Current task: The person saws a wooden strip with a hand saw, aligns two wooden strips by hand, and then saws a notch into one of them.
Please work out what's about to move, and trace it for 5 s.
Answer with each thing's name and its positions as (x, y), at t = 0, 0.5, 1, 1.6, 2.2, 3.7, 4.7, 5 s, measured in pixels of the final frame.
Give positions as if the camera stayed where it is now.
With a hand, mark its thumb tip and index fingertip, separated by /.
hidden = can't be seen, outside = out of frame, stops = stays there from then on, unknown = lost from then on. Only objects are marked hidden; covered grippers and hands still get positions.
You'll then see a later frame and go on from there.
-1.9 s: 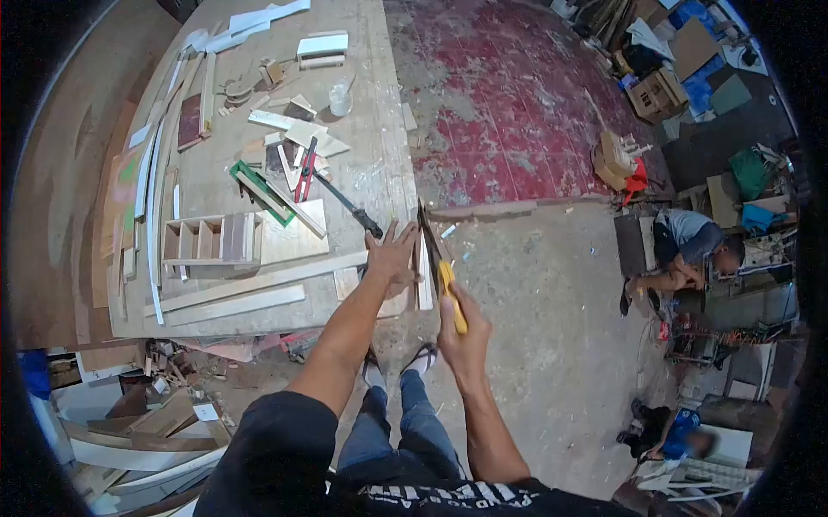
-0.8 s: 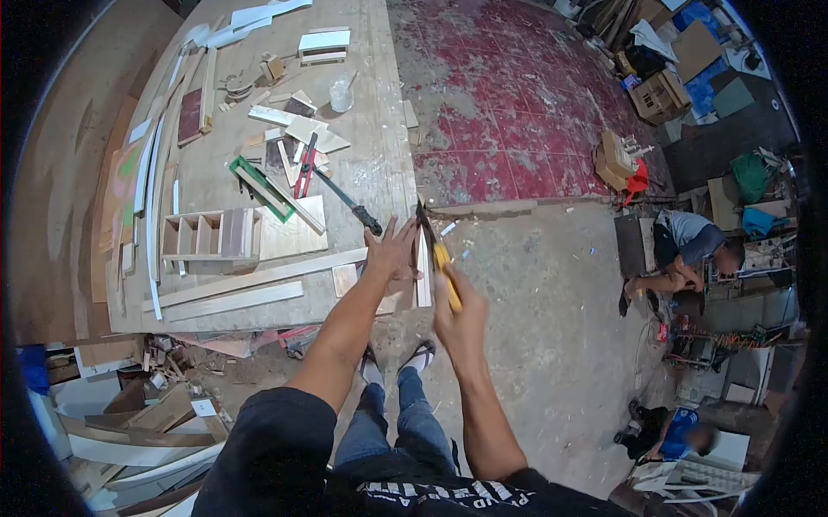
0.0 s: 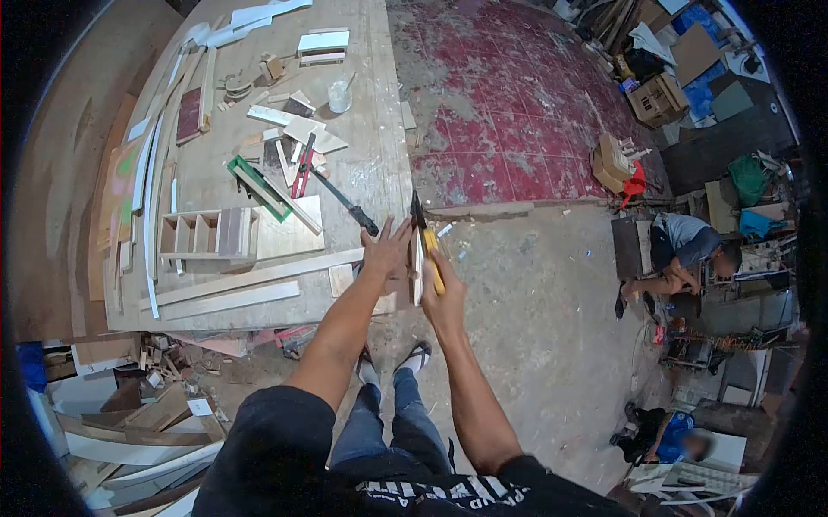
hand saw with yellow handle: (427, 238) (441, 260) (469, 246) (541, 305) (504, 318) (514, 290) (507, 297) (504, 304)
short pale wooden strip: (417, 264) (419, 273) hidden hidden hidden (486, 281) (406, 281) (409, 273)
left hand: (413, 277)/(410, 221) (409, 285)/(413, 228) (399, 265)/(397, 232) (403, 316)/(398, 318) (445, 334)/(445, 329) (474, 286)/(463, 281) (388, 274)/(376, 262) (389, 261)/(374, 241)
right hand: (430, 274)/(437, 257) (435, 281)/(438, 272) (478, 282)/(475, 268) (543, 340)/(541, 326) (501, 357)/(496, 339) (504, 333)/(500, 322) (496, 338)/(491, 324) (490, 342)/(487, 328)

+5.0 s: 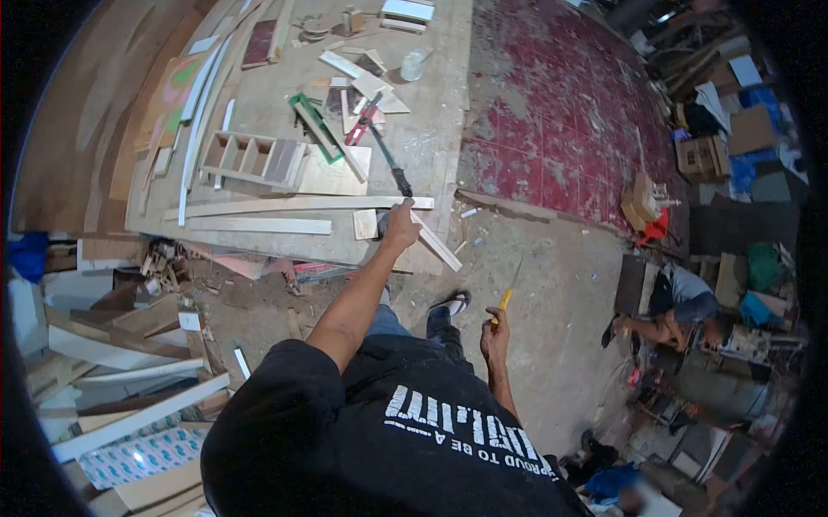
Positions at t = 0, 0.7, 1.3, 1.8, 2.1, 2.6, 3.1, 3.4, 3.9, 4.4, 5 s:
hand saw with yellow handle: (508, 293) (516, 304) (502, 298) (503, 290) (504, 288) (491, 260) (486, 246) (483, 244) (473, 247) (473, 238) (471, 223)
left hand: (420, 226)/(411, 204) (426, 215)/(429, 208) (444, 256)/(441, 231) (449, 238)/(449, 217) (445, 238)/(448, 209) (437, 256)/(454, 215) (437, 257)/(453, 209) (439, 258)/(449, 209) (439, 258)/(446, 210) (440, 254)/(448, 203) (432, 243)/(447, 201)
right hand: (487, 323)/(488, 310) (490, 330)/(495, 318) (476, 328)/(481, 315) (476, 325)/(482, 312) (479, 324)/(491, 305) (477, 307)/(499, 271) (479, 279)/(495, 264) (475, 281)/(491, 266) (465, 283)/(480, 269) (462, 267)/(477, 251) (460, 251)/(474, 238)

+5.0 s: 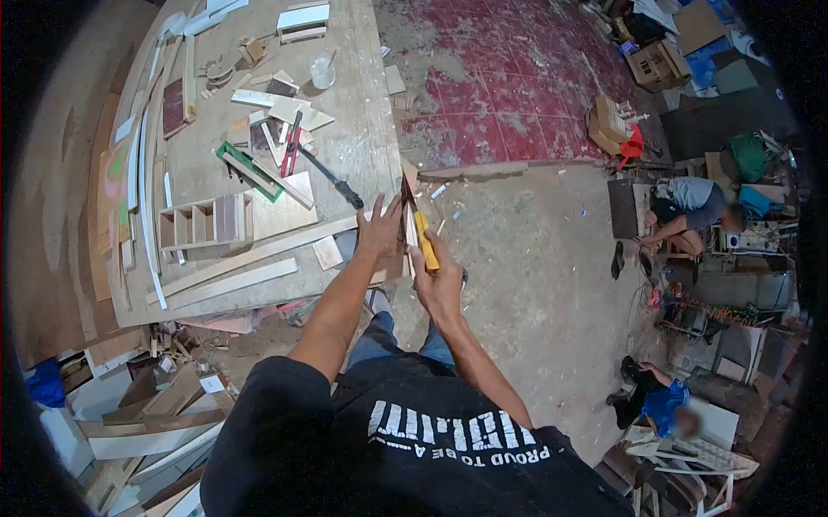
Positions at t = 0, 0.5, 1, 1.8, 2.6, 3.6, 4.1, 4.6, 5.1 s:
hand saw with yellow handle: (419, 222) (427, 239) (419, 209) (423, 238) (424, 255) (419, 253) (424, 265) (416, 227) (422, 269)
left hand: (398, 245)/(399, 198) (408, 254)/(401, 199) (397, 244)/(401, 198) (405, 223)/(402, 197) (400, 214)/(400, 189) stops
right hand: (416, 257)/(428, 236) (425, 271)/(437, 250) (420, 240)/(432, 225) (428, 286)/(433, 270) (427, 297)/(434, 280) (421, 299)/(427, 281) (424, 299)/(431, 282) (416, 270)/(422, 253) (422, 304)/(429, 287)

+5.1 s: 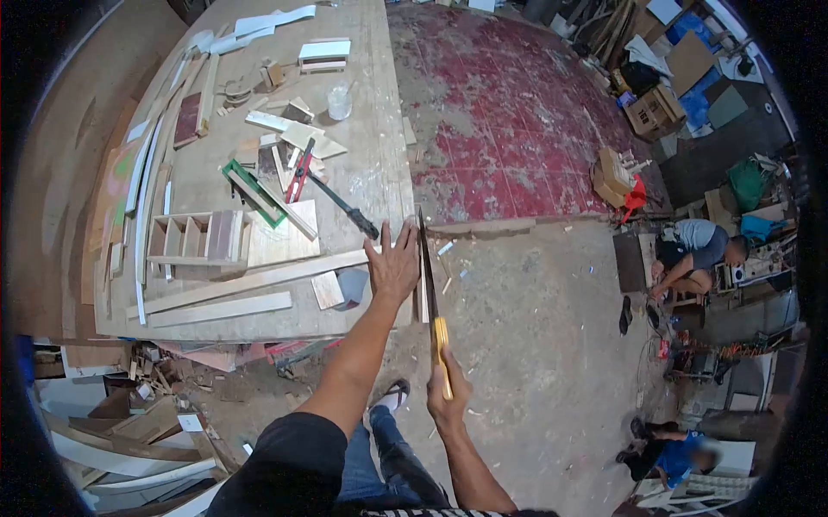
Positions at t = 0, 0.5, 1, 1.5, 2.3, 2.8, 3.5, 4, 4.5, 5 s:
hand saw with yellow handle: (436, 310) (433, 259) (436, 287) (431, 270) (436, 320) (441, 328) (446, 312) (436, 319) (430, 296) (430, 281)
right hand: (435, 350)/(443, 331) (432, 295)/(437, 277) (437, 332)/(443, 312) (432, 322)/(437, 303) (437, 364)/(442, 345) (442, 386)/(454, 363) (450, 365)/(460, 344) (433, 376)/(447, 355) (427, 349)/(442, 329) (427, 325)/(438, 304)

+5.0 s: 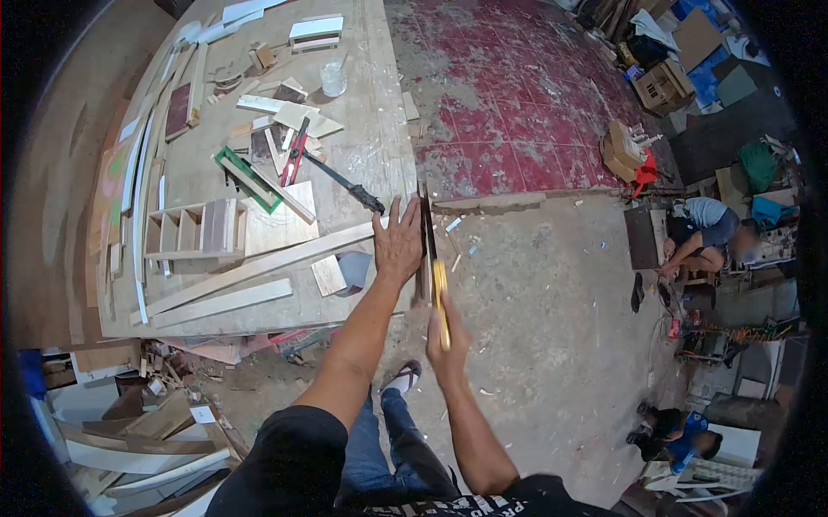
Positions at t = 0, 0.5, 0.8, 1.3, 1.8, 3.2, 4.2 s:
hand saw with yellow handle: (436, 264) (437, 273) (441, 291) (434, 242) (440, 300) (437, 308) (443, 280)
right hand: (435, 311)/(446, 288) (435, 326)/(448, 304) (438, 334)/(451, 313) (433, 308)/(445, 283) (434, 347)/(448, 324) (436, 362)/(449, 341) (450, 336)/(463, 312)

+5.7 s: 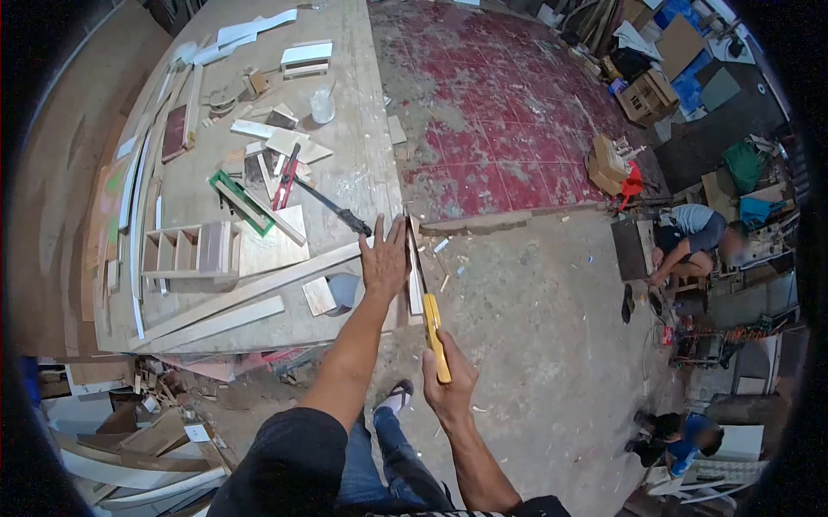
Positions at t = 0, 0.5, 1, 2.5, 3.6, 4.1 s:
hand saw with yellow handle: (427, 295) (419, 237) (417, 231) (420, 234) (422, 252) (431, 305)
right hand: (429, 335)/(444, 313) (423, 273)/(432, 258) (423, 264)/(429, 249) (421, 267)/(426, 253) (421, 287)/(426, 268) (432, 356)/(437, 333)

